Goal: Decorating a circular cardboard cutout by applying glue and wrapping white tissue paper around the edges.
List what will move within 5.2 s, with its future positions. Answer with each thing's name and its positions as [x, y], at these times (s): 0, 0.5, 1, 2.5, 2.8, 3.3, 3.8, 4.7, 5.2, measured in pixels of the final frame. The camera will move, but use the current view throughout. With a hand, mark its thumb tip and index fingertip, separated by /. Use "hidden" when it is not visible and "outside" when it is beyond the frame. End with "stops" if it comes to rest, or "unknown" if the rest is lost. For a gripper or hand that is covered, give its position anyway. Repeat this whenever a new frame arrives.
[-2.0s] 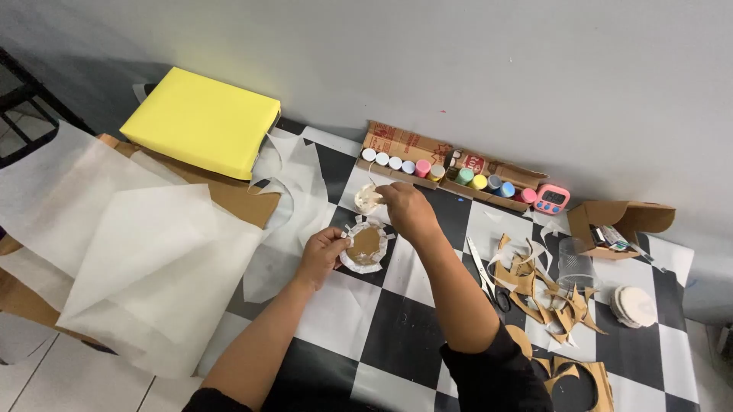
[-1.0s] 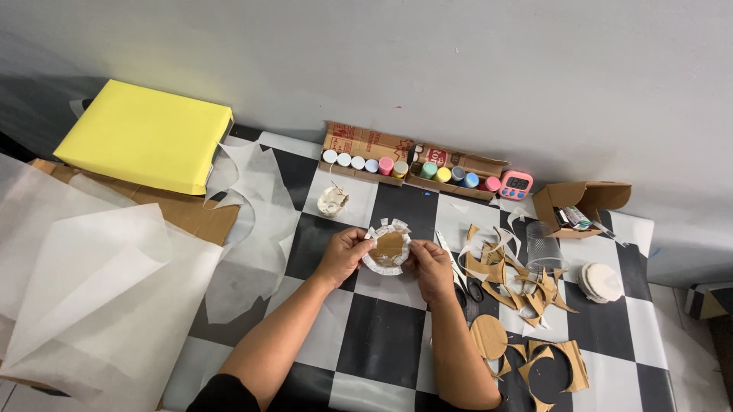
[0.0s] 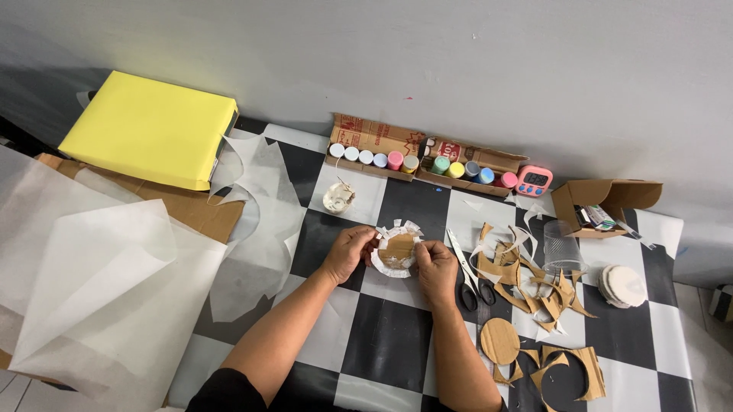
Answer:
left hand: [376, 233]/[381, 239] [383, 236]/[384, 240] [387, 242]/[385, 241] [381, 244]/[385, 243] [382, 249]/[384, 245] [381, 249]/[379, 226] [381, 249]/[379, 226] [382, 246]/[377, 222] [382, 250]/[375, 216]

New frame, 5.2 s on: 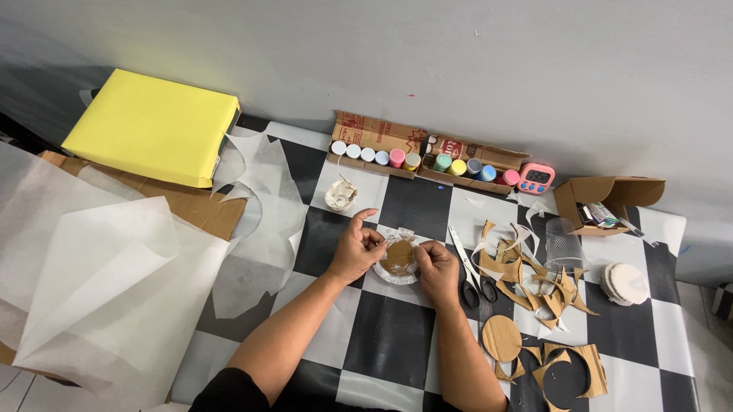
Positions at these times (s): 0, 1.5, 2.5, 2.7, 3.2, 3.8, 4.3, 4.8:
cardboard circle edged with white tissue paper: [399, 256] [397, 262] [396, 263] [396, 263] [409, 244] stops
right hand: [416, 247]/[415, 253] [412, 252]/[412, 258] [413, 250]/[412, 257] [413, 252]/[412, 260] [430, 243]/[427, 247] [427, 245]/[423, 250] stops

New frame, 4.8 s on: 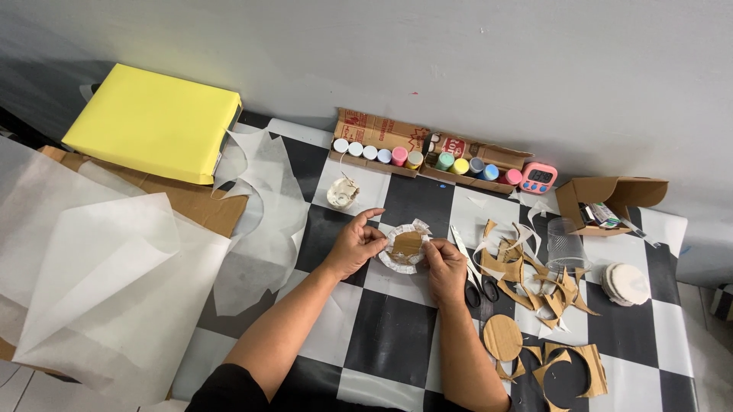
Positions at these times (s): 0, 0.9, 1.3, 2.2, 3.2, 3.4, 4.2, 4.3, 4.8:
right hand: [426, 243]/[424, 248] [428, 243]/[424, 248] [424, 247]/[422, 252] [427, 242]/[425, 249] [427, 243]/[425, 251] [423, 245]/[423, 253] [417, 247]/[419, 256] [418, 246]/[420, 255] [413, 249]/[417, 258]

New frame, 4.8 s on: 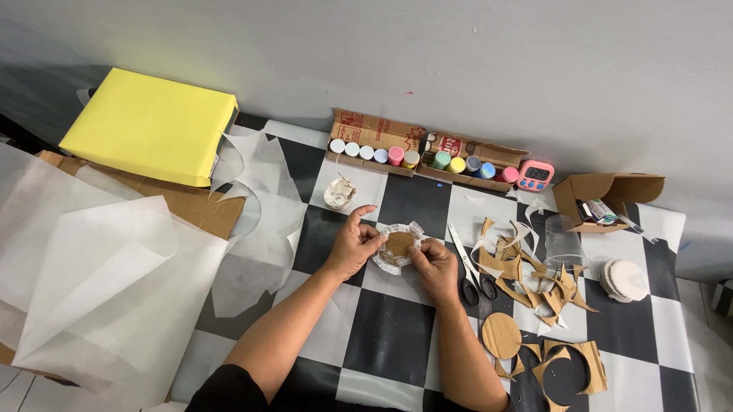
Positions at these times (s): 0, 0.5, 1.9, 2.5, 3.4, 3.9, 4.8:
left hand: [384, 240]/[375, 209] [381, 235]/[375, 205] [377, 227]/[376, 208] [383, 245]/[378, 209] [379, 236]/[376, 209] [382, 240]/[373, 206] [392, 254]/[375, 204]

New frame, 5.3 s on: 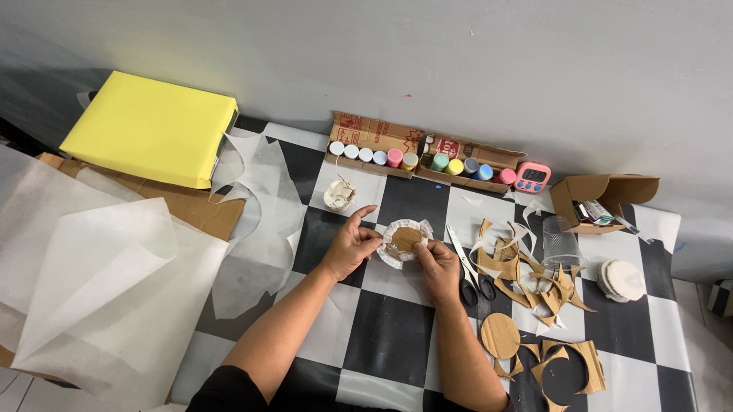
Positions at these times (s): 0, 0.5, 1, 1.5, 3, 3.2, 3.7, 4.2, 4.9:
right hand: [417, 243]/[417, 255] [416, 242]/[417, 255] [409, 247]/[414, 261] [409, 247]/[414, 262] [412, 249]/[416, 255] [436, 242]/[420, 248] [422, 244]/[417, 252] [419, 250]/[418, 257] [417, 248]/[418, 251]

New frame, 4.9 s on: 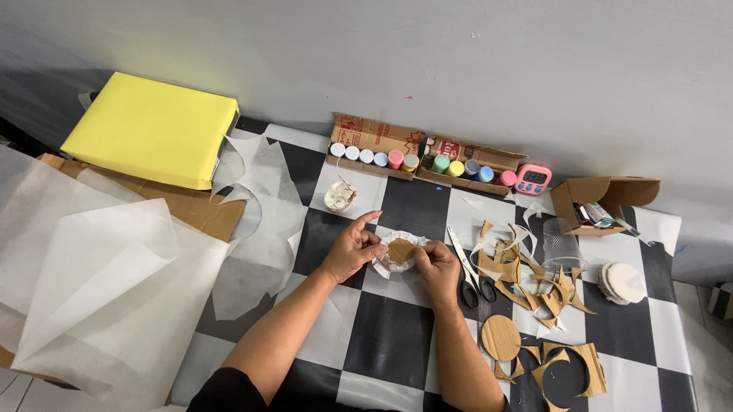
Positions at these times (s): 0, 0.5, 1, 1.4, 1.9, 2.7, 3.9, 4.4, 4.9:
cardboard circle edged with white tissue paper: [400, 252] [395, 255] [394, 257] [396, 261] stops
right hand: [418, 249]/[418, 253] [413, 251]/[415, 254] [414, 251]/[414, 255] [424, 247]/[415, 253] [411, 253]/[412, 260] [424, 247]/[416, 259] [404, 257]/[408, 260] [393, 267]/[409, 262] [409, 248]/[409, 263]

